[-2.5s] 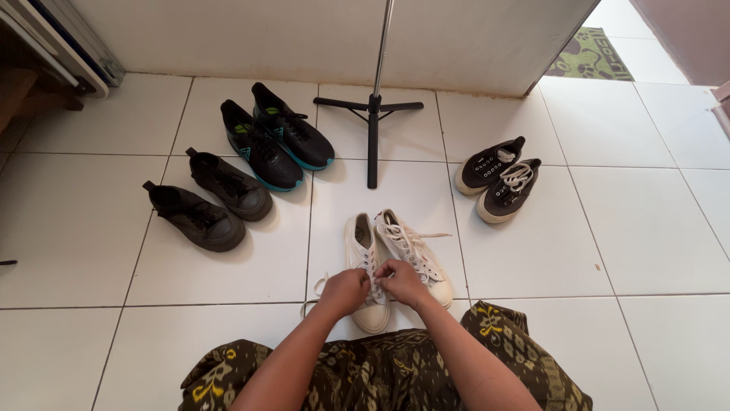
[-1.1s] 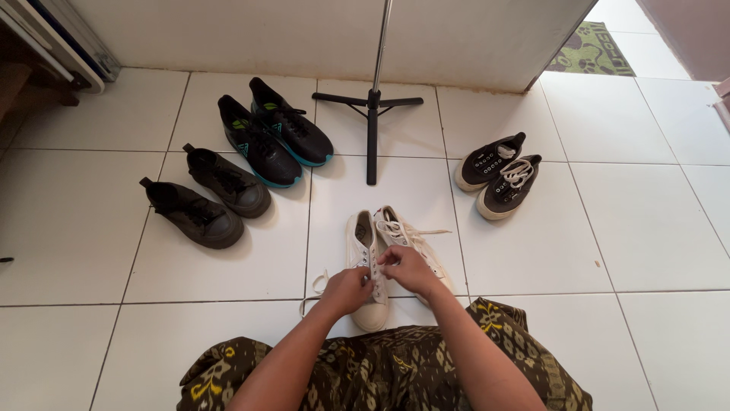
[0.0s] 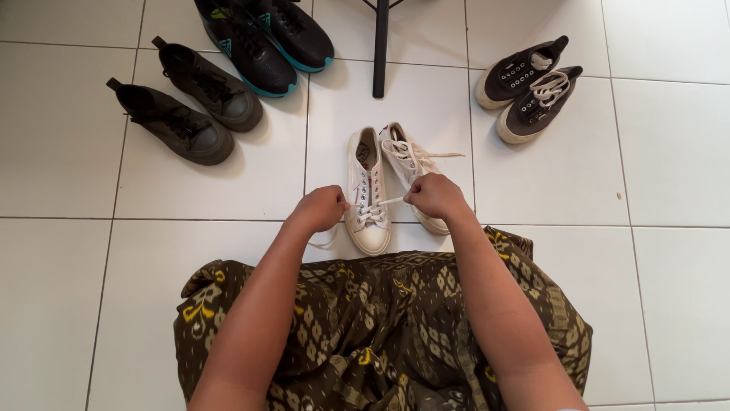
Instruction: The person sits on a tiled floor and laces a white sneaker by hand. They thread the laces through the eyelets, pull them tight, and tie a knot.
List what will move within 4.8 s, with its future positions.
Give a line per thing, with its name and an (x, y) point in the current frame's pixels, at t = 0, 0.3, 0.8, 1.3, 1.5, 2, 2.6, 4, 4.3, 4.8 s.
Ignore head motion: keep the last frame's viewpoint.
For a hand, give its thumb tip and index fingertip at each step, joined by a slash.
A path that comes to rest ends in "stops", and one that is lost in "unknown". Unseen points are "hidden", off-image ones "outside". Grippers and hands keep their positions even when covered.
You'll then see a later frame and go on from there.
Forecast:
white shoelace: (370, 207) (369, 207) (370, 211) (374, 205) (370, 195) (383, 182) (376, 171) (382, 208) (372, 207) (372, 208)
left hand: (346, 205)/(338, 207) (343, 202)/(338, 202) (345, 179)/(342, 178) (324, 154)/(317, 142) (381, 193)/(379, 175) (383, 190)/(381, 185) (364, 178)/(364, 173) (380, 191)/(378, 182) (372, 208)/(369, 199) (369, 209)/(359, 206)
right hand: (406, 199)/(414, 200) (410, 197)/(419, 199) (407, 183)/(420, 189) (411, 165)/(420, 171) (393, 172)/(402, 179) (403, 168)/(406, 178) (461, 147)/(455, 158) (464, 146)/(468, 161) (418, 159)/(424, 174) (407, 169)/(416, 183)

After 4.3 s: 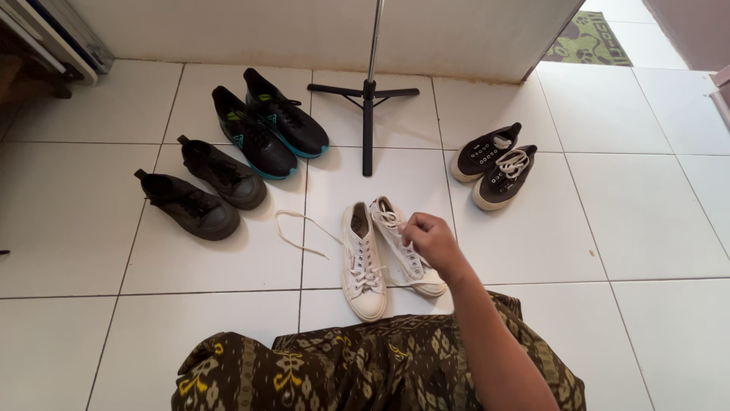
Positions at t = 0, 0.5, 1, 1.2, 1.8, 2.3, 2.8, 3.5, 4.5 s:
white shoelace: (364, 272) (364, 273) (363, 274) (364, 270) (372, 270) (371, 271) (371, 270) (361, 256) (363, 261)
left hand: (363, 271)/(360, 264) (361, 272)/(351, 271) (353, 388)/(327, 379) (335, 308)/(310, 314) (359, 263)/(360, 231) (361, 262)/(364, 234) (367, 258)/(357, 240) stops
right hand: (401, 227)/(407, 240) (393, 237)/(402, 249) (390, 246)/(394, 250) (381, 254)/(383, 252) (377, 266)/(378, 264) (376, 272)/(376, 272) (376, 272)/(378, 272) (366, 273)/(370, 272) (373, 267)/(374, 268)

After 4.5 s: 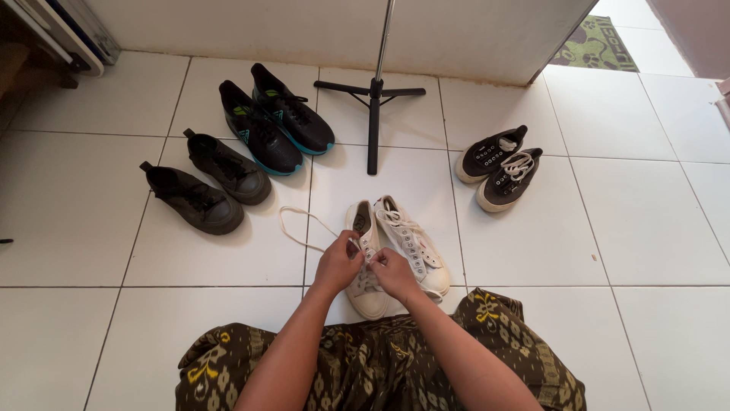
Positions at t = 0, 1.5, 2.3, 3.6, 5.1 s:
white shoelace: (364, 256) (363, 265) (363, 261) (361, 262) (323, 245)
left hand: (364, 253)/(357, 237) (359, 264)/(351, 260) (363, 264)/(354, 261) (364, 265)/(355, 263) (282, 231)/(285, 231)
right hand: (373, 262)/(375, 264) (371, 259)/(374, 259) (368, 259)/(372, 259) (366, 258)/(367, 257) (362, 263)/(360, 254)

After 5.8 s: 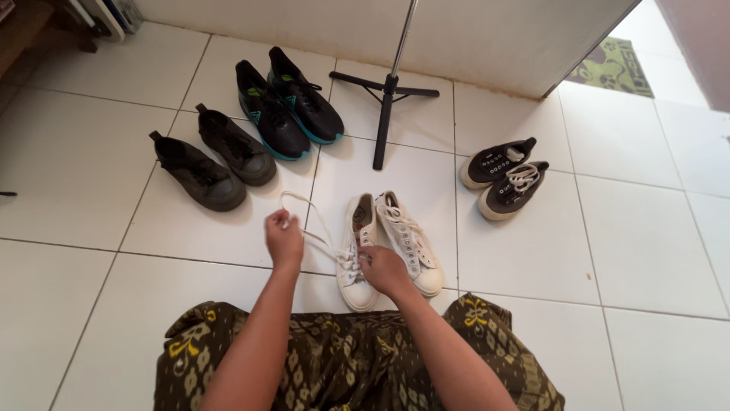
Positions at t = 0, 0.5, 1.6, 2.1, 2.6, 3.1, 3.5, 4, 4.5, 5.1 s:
white shoelace: (325, 245) (321, 239) (336, 255) (325, 243) (333, 251) (330, 252) (325, 248) (303, 239) stops
left hand: (295, 218)/(287, 213) (351, 257)/(349, 251) (305, 231)/(305, 231) (352, 263)/(349, 257) (339, 257)/(338, 257) (312, 256)/(317, 250) (288, 244)/(288, 238) (332, 251)/(331, 239) (350, 261)/(348, 257) (346, 260)/(346, 259)
right hand: (362, 262)/(360, 253) (362, 261)/(360, 253) (370, 261)/(367, 251) (384, 262)/(376, 252) (391, 255)/(385, 247) (390, 264)/(375, 250) (382, 266)/(374, 256) (366, 256)/(359, 238) (367, 258)/(359, 233) (367, 257)/(367, 225)

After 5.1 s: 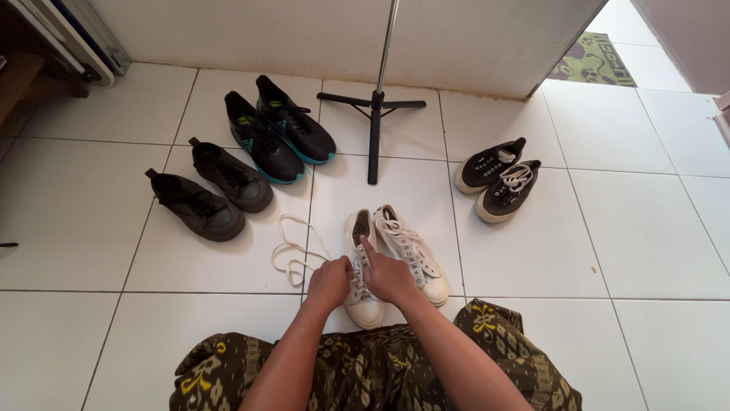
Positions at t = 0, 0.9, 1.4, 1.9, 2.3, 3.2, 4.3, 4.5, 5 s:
white shoelace: (305, 253) (304, 254) (304, 252) (304, 251) (305, 252) (308, 256) (362, 256) (361, 251) (374, 248)
left hand: (348, 275)/(347, 274) (350, 272)/(349, 272) (351, 273)/(350, 272) (351, 270)/(347, 266) (355, 284)/(354, 276) (358, 257)/(361, 252) (360, 267)/(360, 263) (360, 269)/(359, 250) (369, 263)/(368, 242)
right hand: (368, 271)/(365, 238) (365, 264)/(364, 248) (368, 269)/(361, 258) (372, 269)/(364, 260) (372, 267)/(367, 260) (365, 277)/(366, 266) (370, 252)/(367, 242) (374, 246)/(371, 236) (397, 225)/(395, 219)

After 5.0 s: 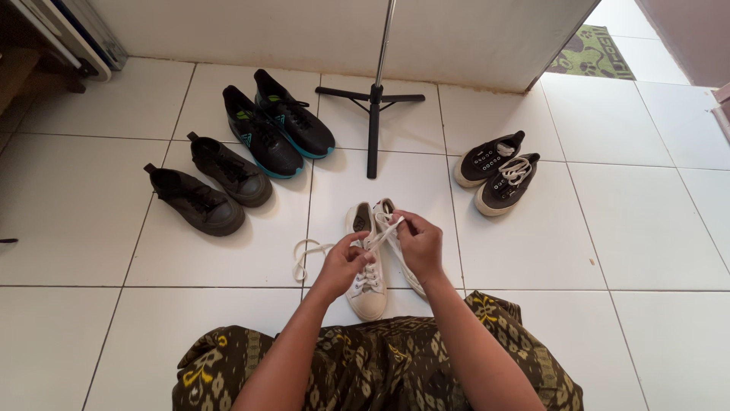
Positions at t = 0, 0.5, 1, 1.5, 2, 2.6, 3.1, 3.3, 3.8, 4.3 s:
white shoelace: (374, 241) (376, 244) (381, 251) (381, 245) (382, 242) (356, 249) stops
left hand: (369, 257)/(367, 236) (356, 262)/(357, 260) (361, 271)/(361, 270) (341, 267)/(337, 269) (332, 268)/(331, 268) (347, 249)/(347, 242) (355, 246)/(357, 245) stops
right hand: (397, 217)/(395, 212) (417, 207)/(416, 208) (435, 202)/(439, 202) (462, 193)/(464, 196) (473, 190)/(475, 191) (367, 239)/(365, 236) (360, 248)/(360, 247) stops

